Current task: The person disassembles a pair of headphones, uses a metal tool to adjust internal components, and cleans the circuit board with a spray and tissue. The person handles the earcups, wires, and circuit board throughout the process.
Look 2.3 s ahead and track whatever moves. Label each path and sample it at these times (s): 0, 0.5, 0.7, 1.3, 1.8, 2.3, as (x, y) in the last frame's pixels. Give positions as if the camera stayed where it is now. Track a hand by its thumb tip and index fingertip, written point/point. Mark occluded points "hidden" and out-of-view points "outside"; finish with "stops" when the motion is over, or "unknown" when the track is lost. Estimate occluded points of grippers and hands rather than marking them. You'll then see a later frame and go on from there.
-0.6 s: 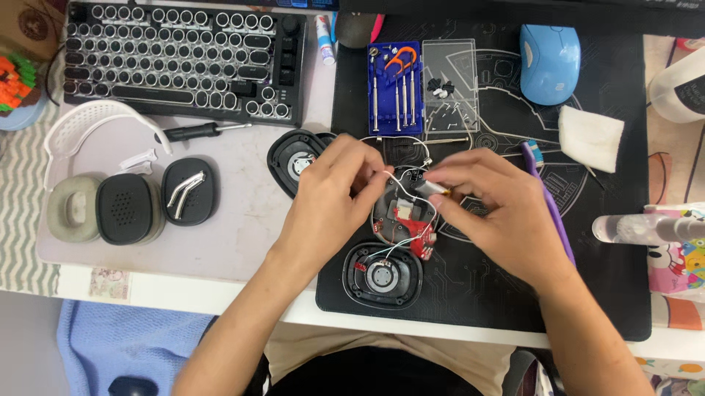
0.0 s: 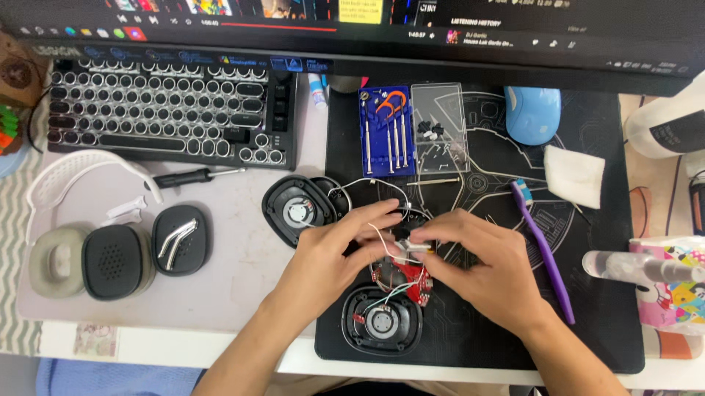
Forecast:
small silver battery with yellow tape: (414, 247) (402, 236) (404, 237) (405, 232) (402, 231) (399, 233)
left hand: (390, 252)/(394, 205) (392, 241)/(391, 212) (386, 249)/(389, 211) (390, 237)/(376, 188) (383, 240)/(383, 196) (383, 240)/(386, 203)
right hand: (414, 249)/(414, 238) (420, 238)/(407, 228) (422, 236)/(412, 228) (427, 235)/(415, 231) (424, 227)/(410, 227) (417, 231)/(409, 230)

